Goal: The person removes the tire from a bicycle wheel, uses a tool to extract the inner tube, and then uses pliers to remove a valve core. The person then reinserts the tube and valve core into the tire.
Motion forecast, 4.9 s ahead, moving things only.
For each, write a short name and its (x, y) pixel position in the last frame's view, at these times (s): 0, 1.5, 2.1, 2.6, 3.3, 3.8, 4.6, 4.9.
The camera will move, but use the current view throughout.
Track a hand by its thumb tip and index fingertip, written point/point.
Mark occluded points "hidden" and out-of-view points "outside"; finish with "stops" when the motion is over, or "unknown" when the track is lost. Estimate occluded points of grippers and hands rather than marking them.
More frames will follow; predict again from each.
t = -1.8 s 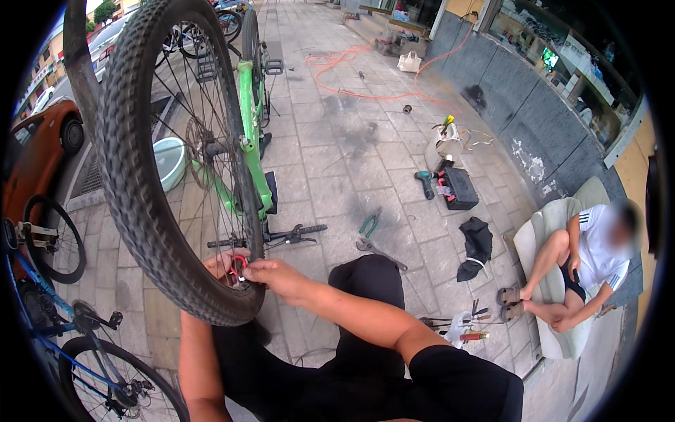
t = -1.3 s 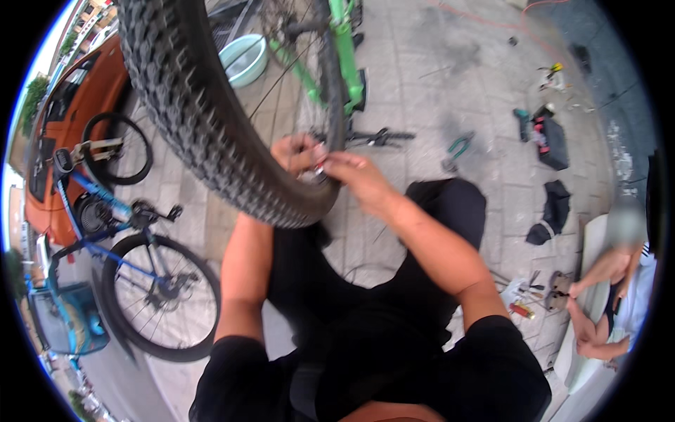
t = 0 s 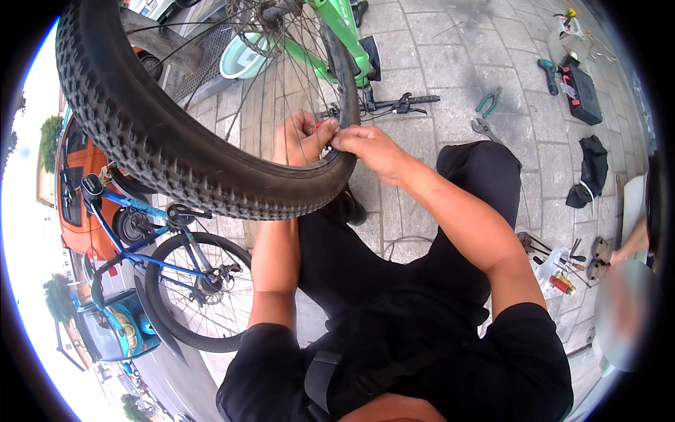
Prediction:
red spoke wrench: (322, 130) (322, 140) (306, 153) (313, 141) (318, 149) (316, 137) (318, 146) (318, 145)
left hand: (332, 123)/(322, 130) (315, 128)/(318, 133) (299, 146)/(308, 137) (308, 123)/(315, 126) (319, 133)/(315, 137) (310, 121)/(316, 125) (313, 131)/(318, 131) (324, 130)/(309, 140)
right hand: (335, 139)/(327, 143) (327, 149)/(322, 152) (318, 157)/(313, 160) (322, 149)/(316, 155) stops

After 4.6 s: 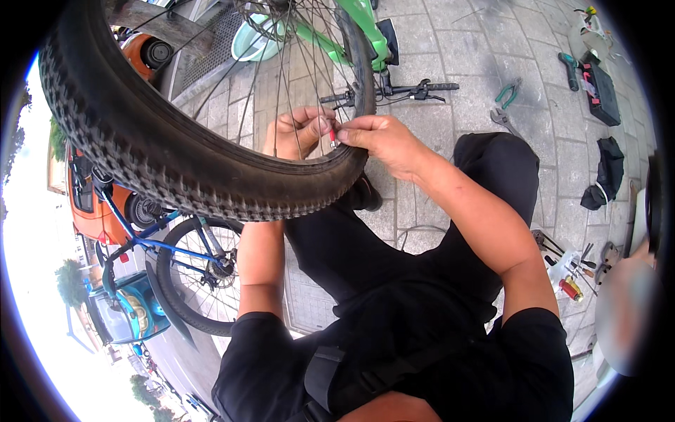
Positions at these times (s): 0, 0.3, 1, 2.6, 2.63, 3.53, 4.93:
red spoke wrench: (332, 134) (332, 133) (321, 135) (379, 82) (380, 83) (388, 76) (381, 85)
left hand: (327, 119)/(332, 119) (338, 117)/(323, 128) (313, 132)/(332, 115) (317, 90)/(335, 84) (317, 90)/(335, 84) (325, 88)/(337, 79) (317, 80)/(335, 72)
right hand: (342, 135)/(335, 138) (338, 137)/(330, 140) (334, 142)/(328, 146) (381, 85)/(376, 92) (383, 84)/(377, 92) (394, 79)/(389, 86) (392, 87)/(382, 82)

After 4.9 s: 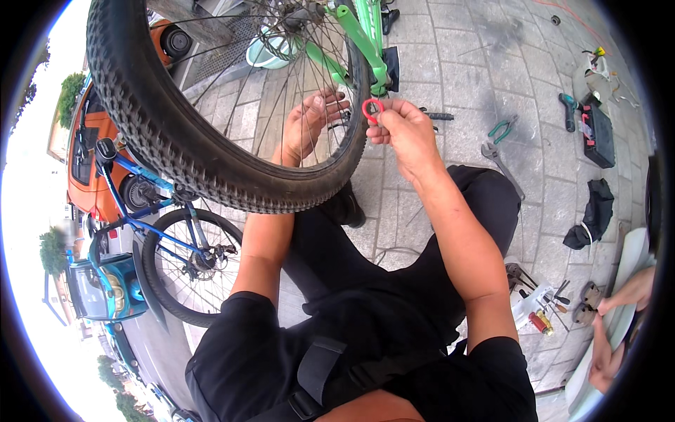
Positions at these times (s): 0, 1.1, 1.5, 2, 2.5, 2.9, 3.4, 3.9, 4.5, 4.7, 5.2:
red spoke wrench: (372, 110) (373, 164) (371, 164) (346, 155) (327, 161) (335, 159) (345, 156) hidden hidden hidden hidden
bicycle wheel with knobby black tire: (258, 58) (287, 67) (285, 60) (265, 49) (255, 45) (255, 39) (251, 60) (367, 72) (327, 55) (330, 61) (316, 33)
left hand: (318, 97)/(336, 91) (317, 99)/(336, 94) (315, 107)/(334, 96) (298, 108)/(314, 99) (306, 100)/(312, 100) (309, 101)/(309, 105) (312, 104)/(318, 105) (356, 105)/(360, 105) (347, 101)/(348, 103) (350, 101)/(350, 103) (340, 109)/(342, 111)
right hand: (382, 113)/(374, 107) (356, 146)/(355, 150) (359, 148)/(361, 156) (333, 137)/(335, 144) (314, 142)/(314, 150) (314, 142)/(313, 150) (331, 139)/(331, 145) (375, 153)/(380, 158) (369, 134)/(365, 118) (372, 133)/(369, 123) (351, 137)/(351, 131)

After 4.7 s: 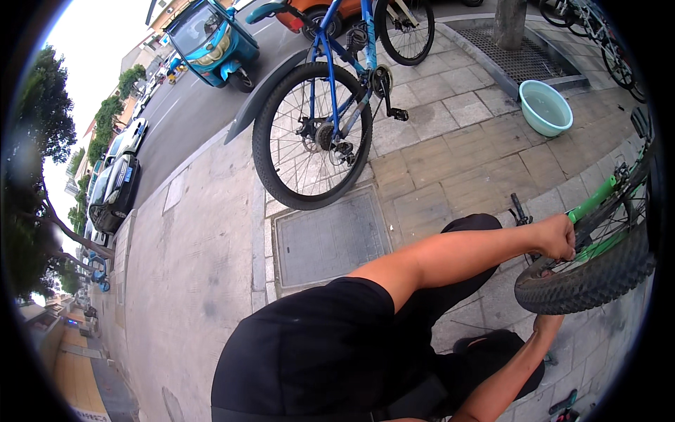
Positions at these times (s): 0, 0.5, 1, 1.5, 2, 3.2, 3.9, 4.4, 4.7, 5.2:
bicycle wheel with knobby black tire: (603, 241) (619, 221) (596, 173) (601, 163) (608, 160) (614, 179) (608, 158) (580, 118) (600, 145) (613, 159)
left hand: (571, 256)/(568, 255) (562, 249)/(561, 250) (562, 247)/(557, 246) (561, 241)/(558, 240) (560, 236)/(558, 237) (565, 230)/(565, 232) (549, 212)/(543, 206) (497, 226)/(497, 216) (556, 223)/(554, 220) (576, 216)/(577, 212)
right hand: (547, 282)/(552, 272) (546, 271)/(548, 265) (537, 269)/(532, 274) (537, 268)/(531, 269) (538, 270)/(531, 274) (541, 268)/(531, 271) (542, 269)/(534, 266) (552, 269)/(539, 276) (541, 269)/(533, 269) (547, 277)/(540, 266)

